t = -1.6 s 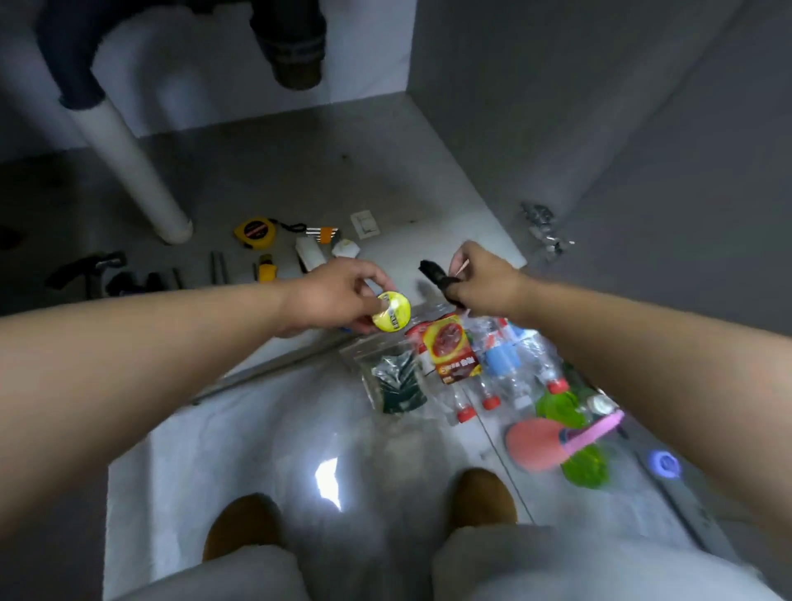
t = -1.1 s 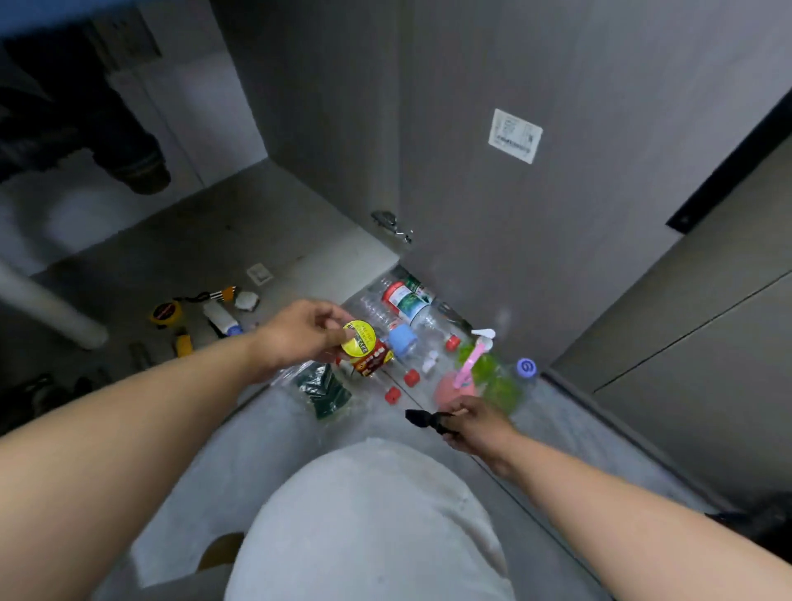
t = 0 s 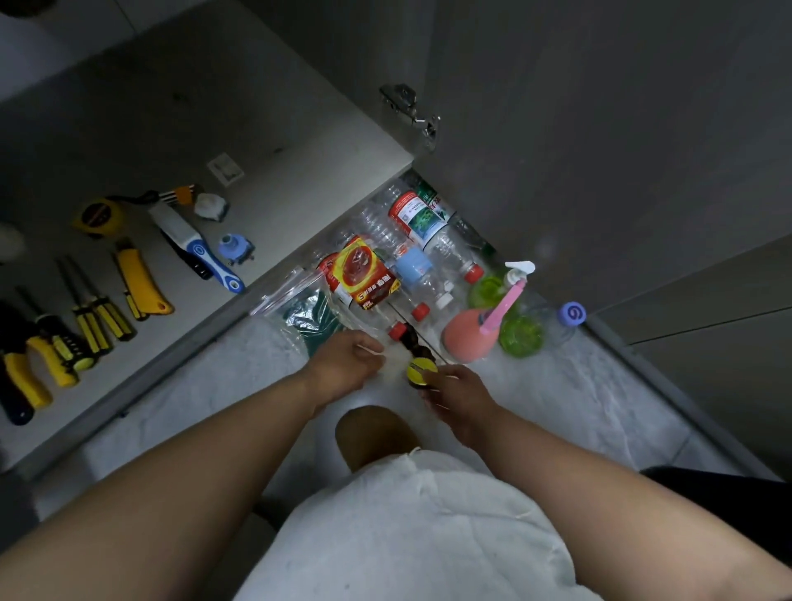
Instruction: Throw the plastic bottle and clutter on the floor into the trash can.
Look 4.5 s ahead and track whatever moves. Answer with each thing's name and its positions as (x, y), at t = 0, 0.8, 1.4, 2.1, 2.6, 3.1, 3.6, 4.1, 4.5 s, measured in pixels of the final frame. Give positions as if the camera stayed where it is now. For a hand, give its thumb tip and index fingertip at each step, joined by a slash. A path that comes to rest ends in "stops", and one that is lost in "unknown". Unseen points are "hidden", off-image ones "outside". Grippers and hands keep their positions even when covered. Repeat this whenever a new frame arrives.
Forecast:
yellow-labelled tape roll: (421, 372) (449, 384) stops
blue hose connector: (234, 248) (234, 248) (227, 246) (177, 271) (263, 316) (302, 347) (340, 340) (399, 377) (407, 373)
white hose connector: (210, 207) (210, 207) (210, 207) (208, 207) (300, 284) (383, 354) stops
left hand: (380, 361)/(382, 354) (237, 304)/(247, 303) (190, 286)/(195, 270) (194, 275)/(187, 257) (272, 321)/(277, 307) (310, 350)/(313, 334) (348, 349)/(346, 335) (339, 345)/(348, 333) (302, 356)/(314, 355)
right hand: (421, 375)/(430, 371) (340, 340)/(333, 339) (222, 252)/(217, 238) (218, 217)/(187, 199) (294, 251)/(305, 249) (391, 351)/(391, 345) (359, 340)/(346, 324) (403, 369)/(412, 369) (408, 369)/(415, 366)

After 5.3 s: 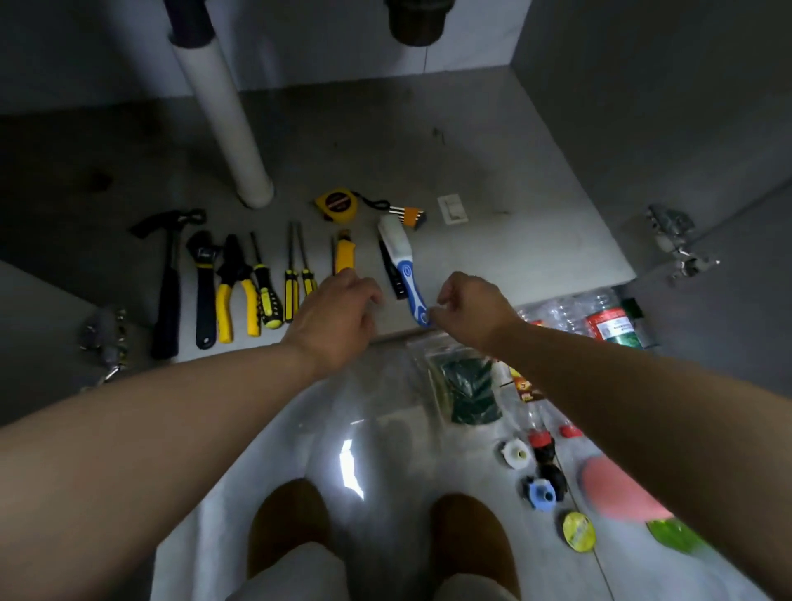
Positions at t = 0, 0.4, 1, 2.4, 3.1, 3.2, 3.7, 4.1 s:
blue and white brush: (405, 266) (421, 266) (440, 347) (395, 401) stops
thin black precision tool: (392, 271) (392, 271) (400, 286) (390, 410) (496, 483) (490, 482) (497, 498) (497, 498)
left hand: (364, 313)/(377, 300) (375, 302)/(385, 290) (416, 322)/(405, 309) (385, 452)/(377, 428) (387, 455)/(393, 446) (378, 457)/(386, 450) (391, 362)/(400, 364) (349, 283)/(357, 246)
right hand: (427, 311)/(440, 299) (416, 311)/(435, 310) (439, 406)/(456, 390) (377, 428)/(370, 440) (499, 510)/(512, 511) (501, 505)/(512, 503) (487, 386)/(484, 397) (416, 271)/(417, 230)

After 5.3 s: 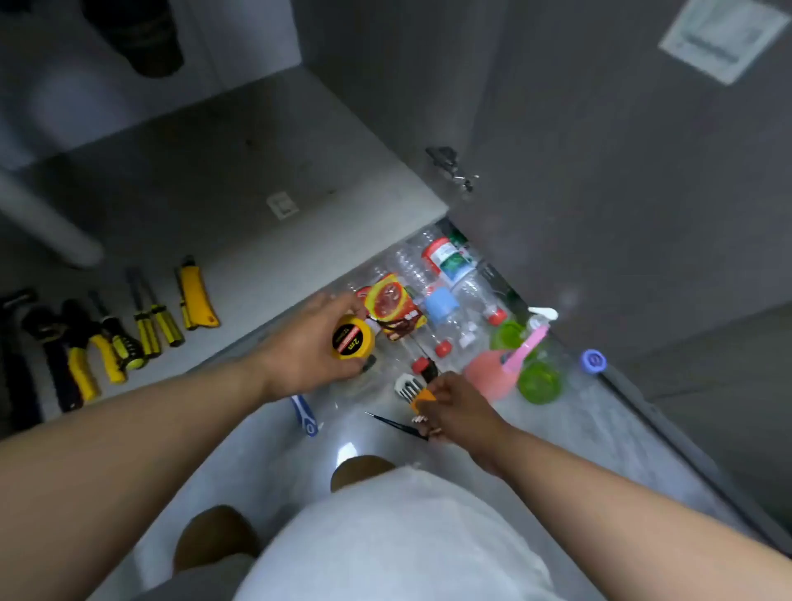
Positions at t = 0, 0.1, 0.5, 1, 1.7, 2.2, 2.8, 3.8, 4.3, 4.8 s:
yellow tape measure: (351, 338) (379, 360) (409, 384) (428, 412) (511, 448) (503, 452) stops
hex key set in orange holder: (420, 397) (473, 434) (521, 437) (509, 414) stops
yellow utility knife: (196, 295) (196, 295) (196, 295) (196, 295) (196, 295) (196, 295) (195, 286) (251, 420) (233, 451) (233, 451)
yellow striped screwdriver: (145, 326) (145, 326) (145, 326) (145, 326) (145, 326) (145, 326) (132, 312) (166, 357) (162, 469) (220, 481)
left hand: (364, 361)/(363, 313) (393, 386)/(394, 340) (417, 409)/(426, 366) (432, 433)/(440, 391) (362, 410)/(374, 394) (165, 363)/(179, 344) (162, 329)/(158, 305) (167, 363)/(161, 346) (169, 461)/(159, 460) (217, 473)/(205, 484)
right hand: (415, 402)/(423, 392) (477, 447)/(479, 437) (528, 451)/(534, 441) (442, 411)/(439, 412) (518, 457)/(533, 450) (285, 356)/(278, 367) (188, 313)/(188, 295) (251, 439)/(257, 402) (231, 378)/(244, 373) (223, 411)/(232, 406)

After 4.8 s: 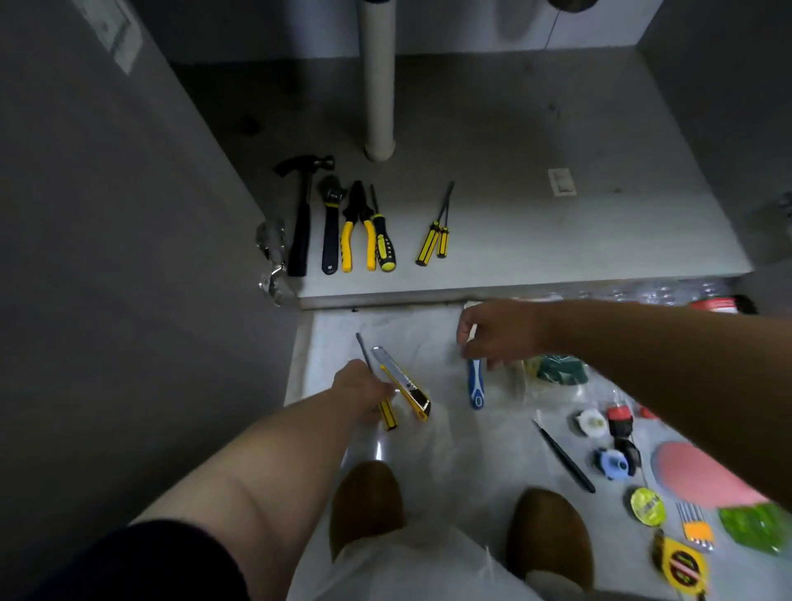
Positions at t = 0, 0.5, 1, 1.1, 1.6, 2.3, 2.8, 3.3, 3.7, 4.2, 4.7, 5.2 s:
yellow striped screwdriver: (380, 394) (399, 386) (386, 389) stops
yellow striped screwdriver: (432, 235) (432, 235) (432, 235) (432, 235) (439, 223) (452, 371) (451, 378) (431, 391) stops
yellow-handled pliers: (358, 224) (358, 224) (358, 224) (358, 224) (361, 215) (389, 339) (363, 354) (368, 365) stops
large black and yellow screwdriver: (382, 238) (382, 238) (382, 238) (382, 238) (382, 238) (382, 238) (382, 238) (382, 238) (402, 223) (433, 271) (474, 420) (501, 396)
black claw hammer: (302, 213) (302, 213) (302, 213) (302, 213) (302, 213) (302, 213) (302, 213) (302, 213) (304, 209) (324, 207) (412, 355) (400, 356)
left hand: (395, 389)/(378, 390) (417, 376)/(397, 371) (385, 270)/(383, 271) (374, 246)/(367, 222) (381, 247)/(356, 236) (390, 380)/(377, 375) (378, 385)/(361, 381) (370, 289)/(369, 280) (327, 244)/(303, 218) (336, 236)/(314, 231) (399, 404)/(398, 398) (405, 407)/(390, 375)
right hand: (463, 348)/(466, 348) (458, 371)/(457, 370) (434, 290)/(429, 281) (442, 260)/(435, 235) (434, 253)/(428, 234) (455, 401)/(456, 406) (452, 401)/(460, 402) (443, 315)/(443, 310) (421, 256)/(404, 228) (436, 291)/(448, 271) (480, 439)/(482, 442) (495, 424)/(503, 413)

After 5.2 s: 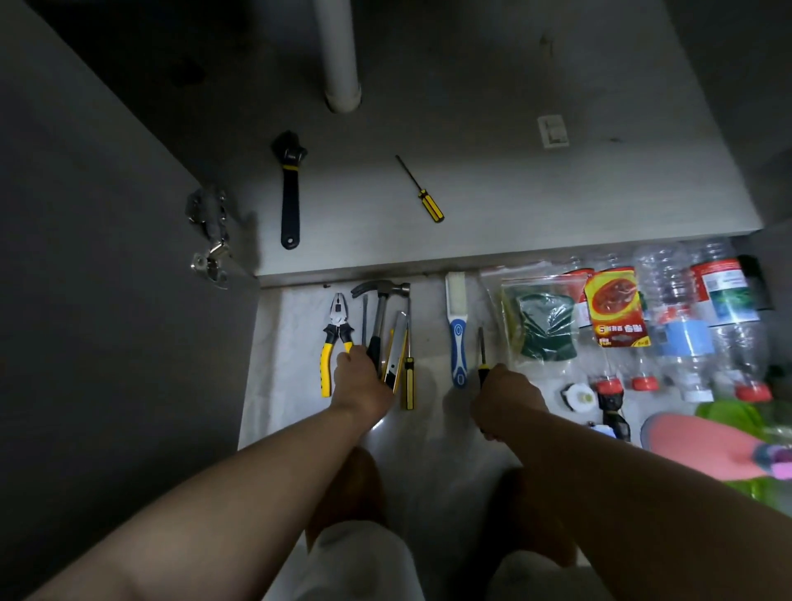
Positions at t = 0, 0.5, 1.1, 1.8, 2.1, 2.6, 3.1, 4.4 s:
small yellow screwdriver: (426, 198) (426, 198) (441, 250) (511, 399) (492, 415) (484, 424) stops
large black and yellow screwdriver: (484, 374) (478, 395) stops
black claw hammer: (376, 335) (382, 350) (382, 350) (382, 350) (382, 350) (382, 350) (382, 350) hidden
black adjustable wrench: (290, 190) (290, 190) (323, 222) (447, 366) (442, 363) (433, 369) (515, 406) (515, 406)
clear bottle with blue label: (687, 338) (687, 338) (687, 338) (687, 338) (687, 338) (687, 338) (687, 338) (630, 292)
red-capped bottle with red and green label: (725, 292) (725, 292) (725, 292) (725, 292) (725, 292) (725, 292) (725, 292) (748, 288)
left hand: (382, 389)/(366, 355) (332, 236)/(328, 205) (335, 262)/(309, 244) (440, 393)/(434, 390) (434, 384)/(430, 381) (428, 386)/(411, 377) (589, 298)/(580, 287) (707, 290)/(659, 264)
right hand: (478, 405)/(486, 391) (443, 281)/(446, 265) (452, 276)/(452, 250) (513, 427)/(517, 414) (499, 417)/(504, 400) (496, 418)/(504, 426) (702, 327)/(695, 334) (693, 321)/(715, 317)

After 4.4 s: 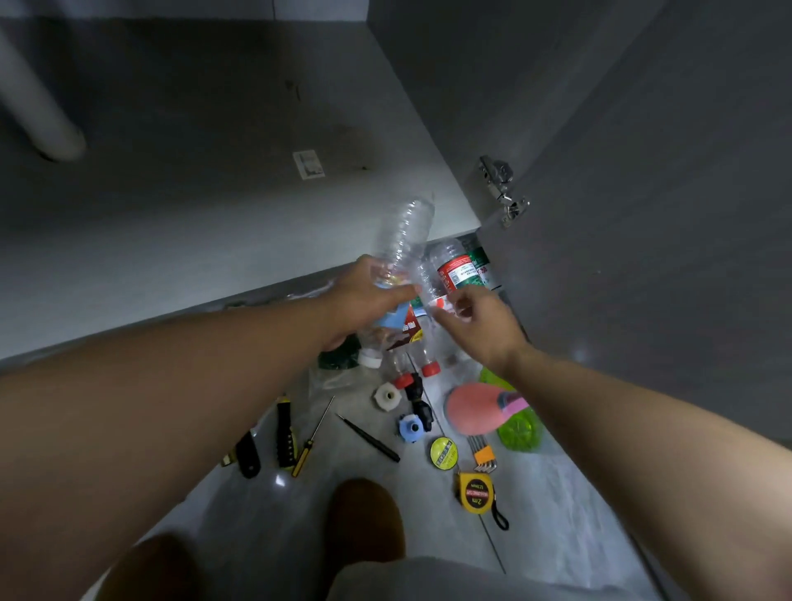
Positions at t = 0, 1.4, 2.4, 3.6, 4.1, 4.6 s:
clear bottle with blue label: (395, 295) (763, 467) outside outside outside outside
red-capped bottle with red and green label: (462, 275) outside outside hidden hidden hidden
left hand: (423, 285)/(395, 269) outside outside outside outside outside
right hand: (431, 310)/(450, 303) outside outside outside outside outside

